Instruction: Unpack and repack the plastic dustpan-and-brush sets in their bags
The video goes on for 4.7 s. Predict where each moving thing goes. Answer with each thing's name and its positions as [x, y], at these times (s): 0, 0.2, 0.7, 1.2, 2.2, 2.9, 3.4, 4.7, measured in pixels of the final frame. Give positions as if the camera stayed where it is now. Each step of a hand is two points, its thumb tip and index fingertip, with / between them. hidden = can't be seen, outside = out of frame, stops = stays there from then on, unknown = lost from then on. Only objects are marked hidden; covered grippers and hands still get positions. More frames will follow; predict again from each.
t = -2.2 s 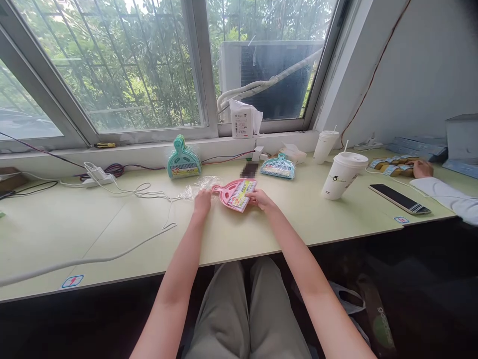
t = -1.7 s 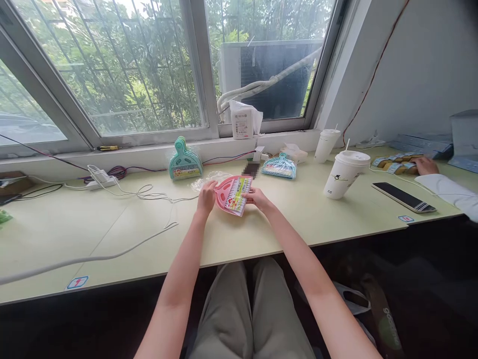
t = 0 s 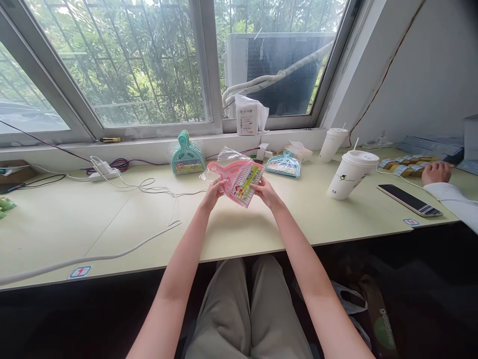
pink dustpan-and-brush set: [239, 182] [240, 181] [248, 177] [249, 180] [236, 187] [241, 178] [243, 173] [249, 171]
clear plastic bag: [226, 168] [227, 167] [213, 163] [210, 168] [225, 174] [229, 171] [235, 168] [244, 168]
left hand: [227, 181]/[229, 178] [227, 181]/[230, 179] [210, 177]/[210, 169] [209, 179]/[209, 171] [226, 181]/[228, 179] [232, 181]/[237, 180] [232, 180]/[241, 179] [234, 179]/[240, 177]
right hand: [250, 184]/[250, 177] [250, 184]/[251, 174] [257, 180]/[260, 174] [258, 183]/[259, 176] [247, 187]/[246, 182] [246, 184]/[246, 181] [250, 182]/[248, 178] [253, 179]/[253, 177]

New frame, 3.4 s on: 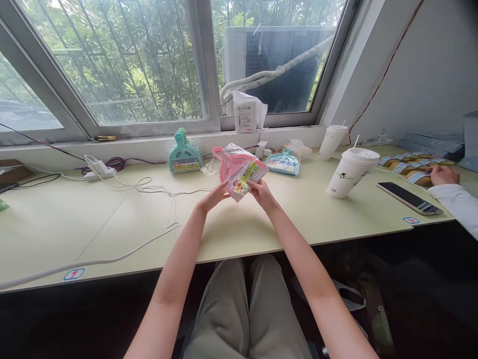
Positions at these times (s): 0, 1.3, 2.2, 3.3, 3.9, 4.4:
pink dustpan-and-brush set: [241, 172] [247, 169] [243, 173] [228, 183] [228, 186] [235, 181]
clear plastic bag: [233, 167] [242, 166] [240, 171] [226, 183] [228, 186] [235, 181]
left hand: [229, 179]/[239, 178] [231, 177]/[238, 176] [235, 184]/[237, 180] [216, 185]/[221, 181] [218, 190]/[221, 183] [226, 195]/[231, 187]
right hand: [248, 180]/[246, 176] [251, 177]/[251, 175] [249, 178]/[248, 178] [250, 184]/[243, 181] [248, 185]/[244, 187] [254, 182]/[252, 179]

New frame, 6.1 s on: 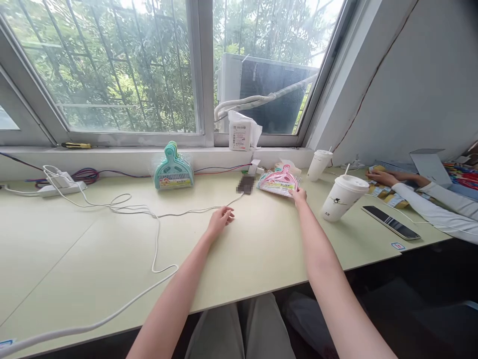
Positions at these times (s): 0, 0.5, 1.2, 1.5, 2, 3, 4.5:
teal dustpan: [174, 173] [174, 173] [174, 173] [174, 173] [189, 181] [223, 200] [226, 210]
small teal brush with blue bristles: hidden hidden hidden hidden hidden [223, 199] [227, 210]
colourful paper label card: hidden hidden [176, 183] [176, 183] [190, 191] [225, 209] [238, 214]
clear plastic bag: hidden hidden [176, 173] [176, 173] [189, 181] [220, 200] [204, 197]
left hand: [231, 211]/[234, 212] [230, 212]/[233, 213] [230, 214]/[234, 214] [198, 197]/[200, 192] unknown
right hand: [288, 189]/[290, 188] [284, 188]/[290, 185] [266, 194]/[262, 186] [258, 205]/[256, 211] [258, 203]/[253, 205] [224, 214]/[219, 212] [239, 207]/[240, 200]

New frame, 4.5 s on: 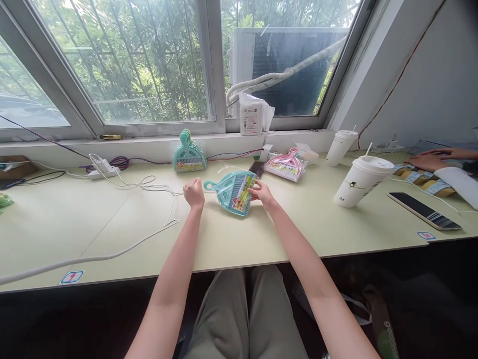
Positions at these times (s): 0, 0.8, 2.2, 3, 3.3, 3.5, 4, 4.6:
teal dustpan: [234, 192] [241, 188] [226, 186] [247, 201] [243, 193] [238, 194] [238, 210] [239, 212]
small teal brush with blue bristles: [235, 191] [242, 186] [228, 186] [242, 200] [241, 192] [250, 194] [272, 202] [273, 202]
colourful paper label card: [243, 194] [248, 190] [285, 178] [320, 194] stops
clear plastic bag: [213, 179] [133, 170] [179, 188] stops
left hand: [201, 179]/[203, 181] [170, 193]/[140, 189] [216, 188]/[214, 184] [233, 188]/[236, 190] [233, 185]/[234, 182] [229, 184]/[233, 182] [227, 193]/[227, 196] [228, 196]/[223, 201]
right hand: [245, 189]/[247, 183] [253, 187]/[256, 183] [284, 178]/[277, 182] [247, 185]/[248, 186] [242, 183]/[246, 185] [253, 179]/[249, 184] [271, 183]/[273, 189] [265, 193]/[270, 190]

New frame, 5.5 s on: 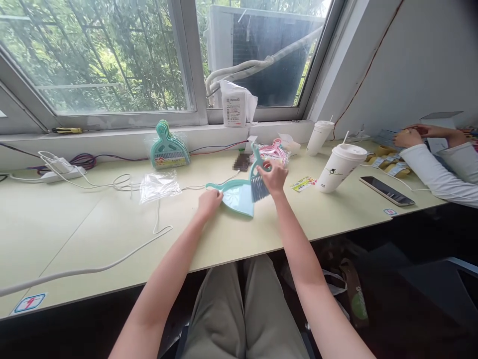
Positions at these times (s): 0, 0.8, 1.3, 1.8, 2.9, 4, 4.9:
teal dustpan: [237, 196] [246, 199] [240, 192] [220, 182] [217, 185] [228, 187] [225, 186]
small teal brush with blue bristles: [259, 178] [247, 200] [237, 192] [221, 183] [218, 186] [227, 185] [224, 183]
colourful paper label card: [303, 183] [303, 183] [303, 183] [303, 183] [250, 193] [229, 196] [227, 196]
left hand: [223, 193]/[221, 203] [220, 195]/[228, 197] [227, 183]/[225, 176] [212, 181]/[212, 180] [206, 182]/[207, 181] [226, 189]/[222, 180] [223, 191]/[218, 178]
right hand: [259, 167]/[262, 167] [235, 196]/[237, 195] [235, 179]/[239, 179] [282, 182]/[289, 179] [254, 197]/[253, 189] [230, 189]/[231, 186] [231, 188]/[230, 186]

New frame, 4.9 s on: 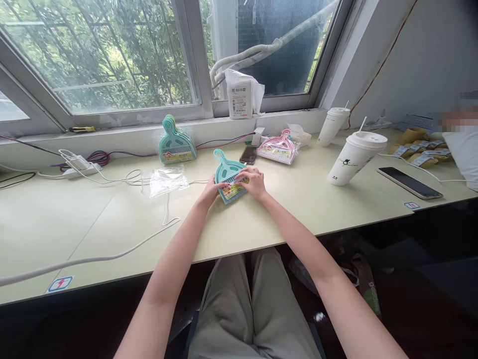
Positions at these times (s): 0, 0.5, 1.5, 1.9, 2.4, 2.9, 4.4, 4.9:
teal dustpan: [231, 179] [227, 169] [233, 171] [241, 165] [240, 168] [238, 173] [239, 176] [235, 178]
small teal brush with blue bristles: [230, 177] [227, 168] [233, 170] [240, 164] [240, 167] [238, 172] [238, 173] [235, 176]
colourful paper label card: [233, 188] [233, 174] [239, 174] [246, 170] [245, 172] [242, 177] [244, 176] [240, 180]
clear plastic bag: [168, 181] [168, 181] [163, 182] [181, 179] [195, 178] [198, 172] [203, 166] [203, 172]
left hand: [229, 184]/[224, 172] [223, 177]/[216, 166] [192, 180]/[188, 170] [192, 177]/[202, 172] [217, 185]/[219, 179] [207, 182]/[207, 177] [207, 174]/[209, 174] [207, 183]/[207, 168]
right hand: [237, 181]/[236, 179] [241, 171]/[239, 171] [241, 176]/[242, 173] [248, 172]/[250, 169] [247, 173]/[249, 170] [245, 176]/[246, 172] [246, 178]/[248, 174] [243, 181]/[243, 176]

